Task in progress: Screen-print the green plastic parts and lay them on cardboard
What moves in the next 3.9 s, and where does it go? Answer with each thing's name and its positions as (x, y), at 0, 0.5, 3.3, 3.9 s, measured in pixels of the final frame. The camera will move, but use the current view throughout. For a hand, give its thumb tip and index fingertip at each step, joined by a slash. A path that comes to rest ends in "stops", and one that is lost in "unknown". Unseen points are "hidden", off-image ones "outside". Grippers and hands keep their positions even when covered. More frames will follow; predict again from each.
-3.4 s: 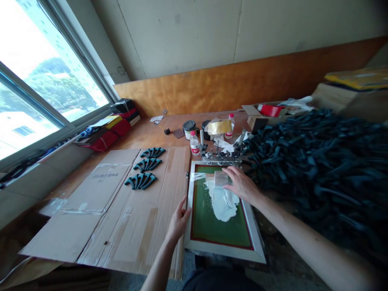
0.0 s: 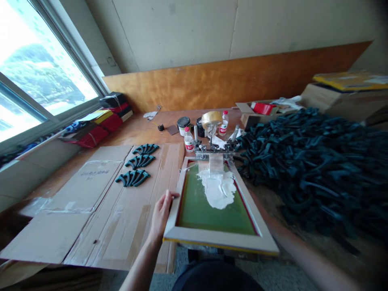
small squeegee: (216, 164) (217, 194) (215, 163) (223, 208)
left hand: (172, 193)/(179, 192) (182, 206)/(181, 198) (174, 187)/(180, 186) (182, 203)/(181, 195)
right hand: (238, 189)/(237, 187) (221, 195)/(218, 198) unknown

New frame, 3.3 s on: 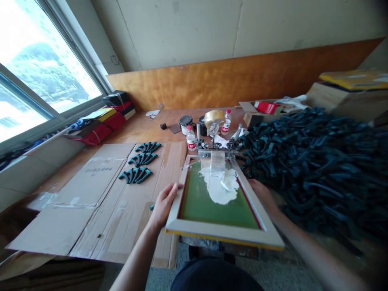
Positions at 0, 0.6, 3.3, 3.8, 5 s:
screen-printing frame with green mesh: (218, 196) (213, 201) (218, 196) (214, 199) (221, 143)
small squeegee: (218, 161) (225, 206) (220, 161) (220, 202) hidden
left hand: (177, 184)/(182, 183) (185, 201)/(183, 193) (176, 182)/(184, 182) (184, 199)/(183, 192) (186, 167)/(193, 168)

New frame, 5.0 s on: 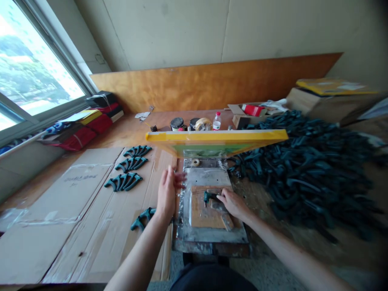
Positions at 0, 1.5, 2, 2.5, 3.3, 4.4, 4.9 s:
screen-printing frame with green mesh: (211, 145) (212, 178) (207, 205) (207, 204) (215, 145) (219, 144) (219, 144)
small squeegee: hidden (210, 153) (206, 188) (214, 211) hidden hidden hidden
green plastic handle part: (211, 196) (130, 234) (130, 234) (130, 234) (130, 234) (130, 234) (124, 229)
green plastic handle part: hidden (210, 203) hidden hidden (212, 199) (122, 243) (119, 240)
green plastic handle part: hidden hidden hidden hidden hidden (253, 185) (210, 199)
left hand: (177, 172)/(185, 172) (156, 172)/(169, 175) (176, 209)/(174, 202) (176, 209)/(174, 202) (160, 152)/(169, 153) (142, 237)/(135, 237) (152, 228)/(144, 222)
right hand: (218, 197)/(220, 200) (229, 200)/(219, 195) (213, 191)/(211, 192) (217, 207)/(215, 211) (221, 197)/(225, 198) (249, 189)/(249, 179) (223, 203)/(212, 199)

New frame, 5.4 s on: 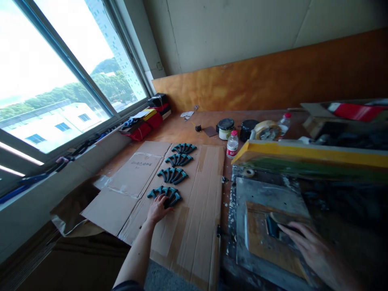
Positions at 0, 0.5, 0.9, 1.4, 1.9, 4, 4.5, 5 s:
screen-printing frame with green mesh: (306, 162) (310, 158) (271, 233) (267, 228) (267, 229) (305, 161) (273, 232) (271, 231)
small squeegee: hidden hidden (282, 193) (287, 221) (285, 232) hidden (278, 196) (305, 237)
green plastic handle part: (276, 227) (272, 226) hidden hidden hidden (201, 232) stops
left hand: (170, 208)/(168, 198) (225, 149)/(235, 158) (233, 220)/(226, 207) (230, 221)/(226, 211) (230, 221)/(226, 210) (224, 159)/(231, 158) (235, 224)/(225, 208) (232, 222)/(224, 209)
right hand: (292, 236)/(278, 225) (280, 239)/(269, 225) (308, 204)/(306, 185) (294, 220)/(289, 221) (296, 241)/(291, 244) (287, 235)/(272, 228) (294, 202)/(291, 185) (300, 241)/(298, 245)

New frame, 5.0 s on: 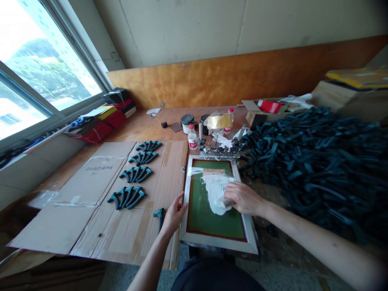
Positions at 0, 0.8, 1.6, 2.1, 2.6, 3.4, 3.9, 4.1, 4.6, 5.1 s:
screen-printing frame with green mesh: (216, 202) (230, 149) (224, 142) (224, 142) (221, 200) (217, 202) (220, 204) (230, 172) (232, 141) (232, 141)
small squeegee: (228, 198) (222, 137) (222, 137) (222, 137) (222, 137) (222, 197) (221, 167) (222, 147) stops
green plastic handle part: hidden (224, 199) (145, 219) (154, 221) stops
green plastic handle part: hidden hidden hidden (232, 195) hidden hidden hidden (225, 198) (200, 210) (144, 227)
left hand: (187, 203)/(183, 194) (171, 147)/(181, 149) (157, 211)/(159, 223) (170, 176)/(170, 179) (178, 185)/(184, 185) (187, 202)/(183, 193) (183, 192)/(182, 185) (171, 157)/(182, 160) (204, 206)/(212, 213) (149, 235)/(151, 231)
right hand: (229, 203)/(228, 206) (238, 178)/(244, 182) (276, 172)/(271, 164) (238, 190)/(238, 190) unknown

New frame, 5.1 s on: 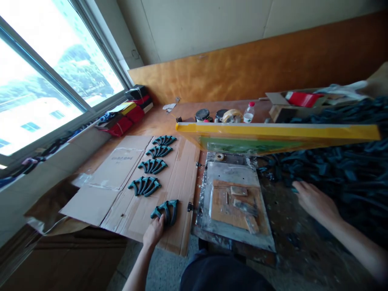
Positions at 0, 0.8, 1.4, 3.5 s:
screen-printing frame with green mesh: (255, 137) (237, 198) (228, 200) (234, 138)
small squeegee: (238, 145) (238, 145) (239, 209) hidden
left hand: (162, 222)/(164, 218) (187, 177)/(195, 177) (198, 199)/(196, 191) unknown

